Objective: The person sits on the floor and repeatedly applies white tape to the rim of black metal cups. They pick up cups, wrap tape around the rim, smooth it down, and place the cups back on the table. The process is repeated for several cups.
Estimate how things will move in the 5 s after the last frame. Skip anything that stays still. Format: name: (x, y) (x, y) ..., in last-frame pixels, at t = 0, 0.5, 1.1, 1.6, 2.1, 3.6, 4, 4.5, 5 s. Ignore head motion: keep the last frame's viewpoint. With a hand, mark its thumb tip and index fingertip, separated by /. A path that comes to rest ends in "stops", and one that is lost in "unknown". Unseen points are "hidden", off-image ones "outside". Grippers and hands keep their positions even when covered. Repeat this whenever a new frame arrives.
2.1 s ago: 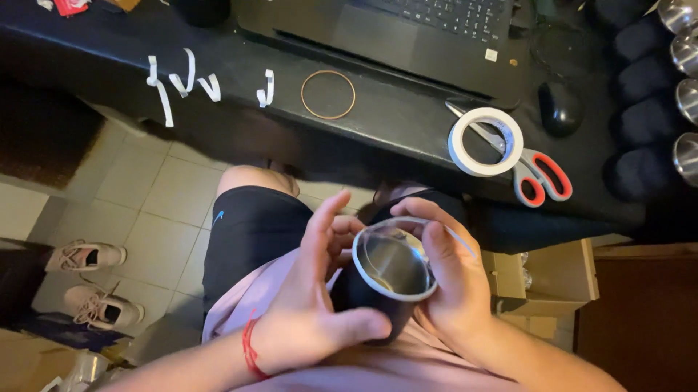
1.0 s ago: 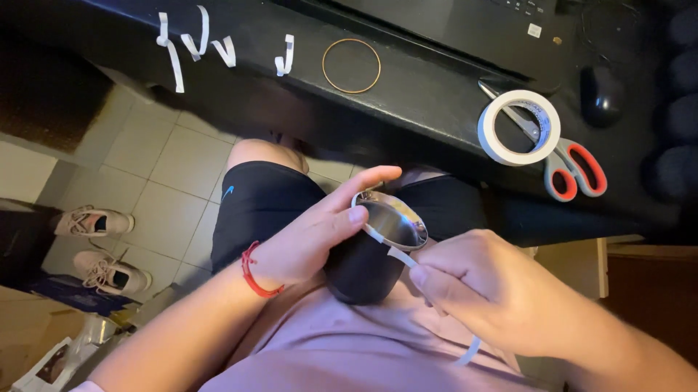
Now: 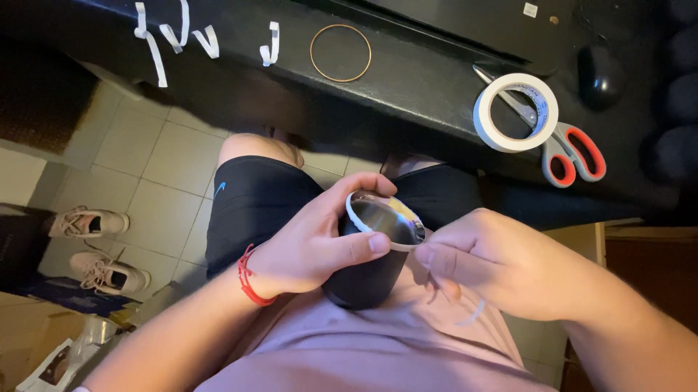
black metal cup: (372, 250) (375, 254) (372, 264) (371, 263) (372, 261) (384, 298) (388, 308) (359, 303) (324, 277)
long white tape strip: (431, 256) (424, 257) (414, 267) (417, 271) (413, 264) (430, 295) hidden hidden hidden
left hand: (383, 242)/(391, 191) (383, 248)/(395, 188) (370, 277)/(398, 207) (353, 265)/(395, 206) (356, 253)/(396, 191) (343, 316)/(435, 237) (349, 324)/(452, 242) (308, 318)/(428, 223) (221, 250)/(267, 200)
right hand: (416, 251)/(457, 303) (417, 259)/(460, 310) (414, 266)/(479, 288) (442, 269)/(453, 290) (422, 258)/(442, 284) (443, 308)/(451, 272) (449, 319)/(439, 260) (383, 272)/(378, 256) (367, 253)/(360, 253)

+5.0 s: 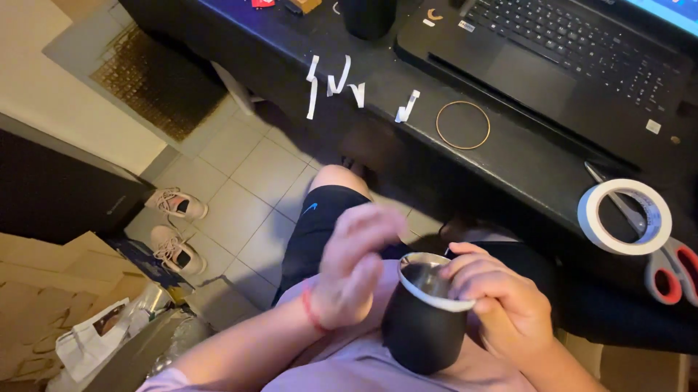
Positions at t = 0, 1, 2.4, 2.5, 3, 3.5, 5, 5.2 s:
black metal cup: (428, 314) (430, 283) (392, 279) (398, 284) (409, 285) (408, 278) (343, 264) (341, 254)
short curled white tape strip: (407, 107) (407, 107) (583, 174) (595, 219) (635, 320) (607, 332) hidden (400, 96)
short bent white tape strip: (358, 96) (358, 96) (358, 96) (358, 96) (358, 96) (358, 96) (349, 92) (391, 99)
left hand: (370, 263)/(403, 232) (439, 305)/(422, 226) (383, 308)/(407, 230) (393, 319)/(409, 234) (396, 303)/(421, 238) (396, 281)/(420, 230) (342, 277)/(352, 218) (344, 266)/(345, 205)
right hand: (480, 304)/(464, 303) (474, 270)/(461, 274) (566, 148)/(583, 143) (589, 191)/(594, 177) (616, 273)/(635, 247) (591, 287)/(603, 257) (362, 73)/(361, 84) (398, 95)/(405, 84)

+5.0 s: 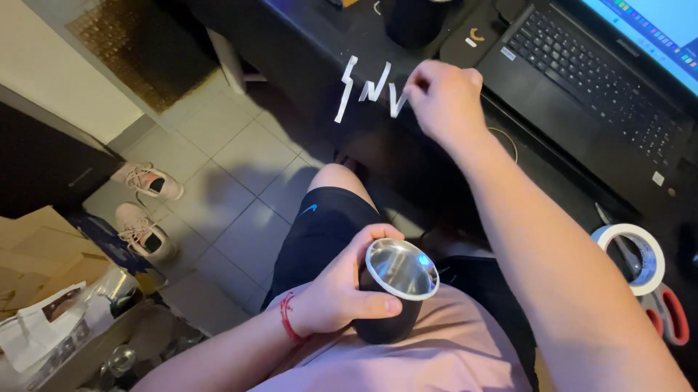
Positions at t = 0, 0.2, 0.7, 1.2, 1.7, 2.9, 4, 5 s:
black metal cup: (395, 291) (390, 278) (441, 292) (483, 300) (478, 300) (470, 313) (486, 342) (494, 384)
short bent white tape strip: (397, 102) (454, 123) (532, 331) (507, 337) (505, 340) (495, 317) (500, 338) hidden
left hand: (400, 308)/(401, 241) (397, 294)/(393, 225) (459, 313)/(438, 218) (495, 333)/(482, 235) (491, 330)/(478, 232) (481, 304)/(478, 260) (477, 319)/(505, 295) (471, 370)/(536, 315)
right hand: (411, 85)/(408, 96) (457, 118)/(469, 110) (541, 318)/(564, 230) (515, 331)/(541, 240) (502, 329)/(525, 235) (509, 324)/(541, 247) (528, 337)/(561, 256) (517, 337)/(522, 251)

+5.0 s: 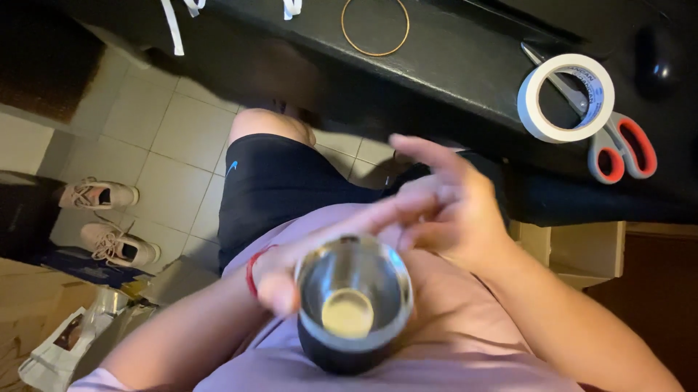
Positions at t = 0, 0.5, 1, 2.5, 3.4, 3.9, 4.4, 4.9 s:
black metal cup: (353, 305) (334, 293) (334, 297) outside (370, 1) (369, 4) outside (493, 47)
thin copper ring: (375, 25) (375, 25) (375, 25) (375, 25) (375, 25) (370, 27) (424, 20) (497, 63)
left hand: (290, 305)/(422, 208) (284, 259)/(393, 212) (355, 265)/(370, 251) (347, 128)/(353, 129) (334, 153)/(339, 150) (338, 151)/(343, 149) (320, 137)/(331, 131) (499, 71)/outside
right hand: (396, 241)/(399, 140) (371, 282)/(360, 265) (374, 257)/(364, 249) (411, 38)/outside (383, 39)/outside (383, 41)/outside outside (507, 33)/(489, 25)

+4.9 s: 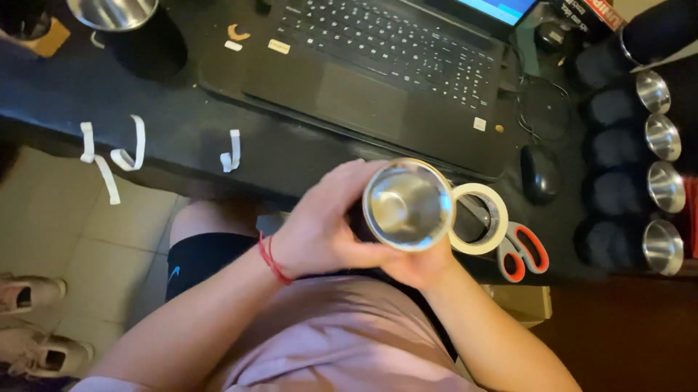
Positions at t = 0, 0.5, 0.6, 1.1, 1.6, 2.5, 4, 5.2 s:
black metal cup: (401, 207) (379, 178) (379, 178) (379, 178) (380, 176) outside outside outside
thin copper ring: (409, 205) (382, 176) (381, 176) (384, 175) (386, 171) (385, 377) outside outside
left hand: (405, 247)/(408, 169) (363, 220)/(376, 135) (326, 174)/(352, 134) (371, 129)/(367, 150) (345, 123)/(366, 127) outside/(372, 343) outside outside
right hand: (413, 185)/(400, 170) (416, 148)/(405, 155) (412, 140)/(404, 152) (399, 132)/(396, 146) (430, 115)/(392, 139) outside outside outside/(403, 356)

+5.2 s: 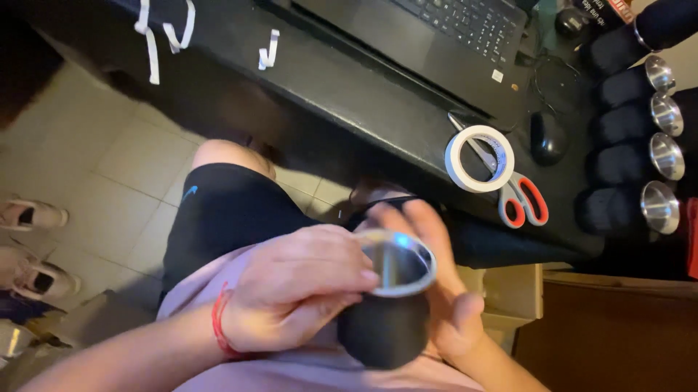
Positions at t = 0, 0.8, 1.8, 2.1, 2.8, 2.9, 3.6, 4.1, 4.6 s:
black metal cup: (388, 299) (412, 232) (361, 314) (378, 328) (368, 332) (368, 334) (353, 319) (343, 323) (339, 318)
thin copper ring: (393, 264) (368, 221) (372, 263) (392, 290) (383, 286) (383, 289) (363, 282) (351, 279) (348, 272)
left hand: (352, 295)/(372, 285) (361, 273)/(398, 192) (349, 285)/(386, 264) (391, 323)/(398, 265) (353, 290)/(378, 285) (352, 292)/(373, 287) (329, 308)/(355, 266) (334, 298)/(344, 290) (321, 290)/(331, 288)
right hand: (479, 303)/(415, 209) (444, 252)/(414, 190) (383, 315)/(360, 299) (425, 341)/(386, 283) (412, 315)/(403, 316) (410, 315)/(402, 316) (396, 316)/(380, 299) (379, 305)/(365, 294) (382, 298)/(359, 285)

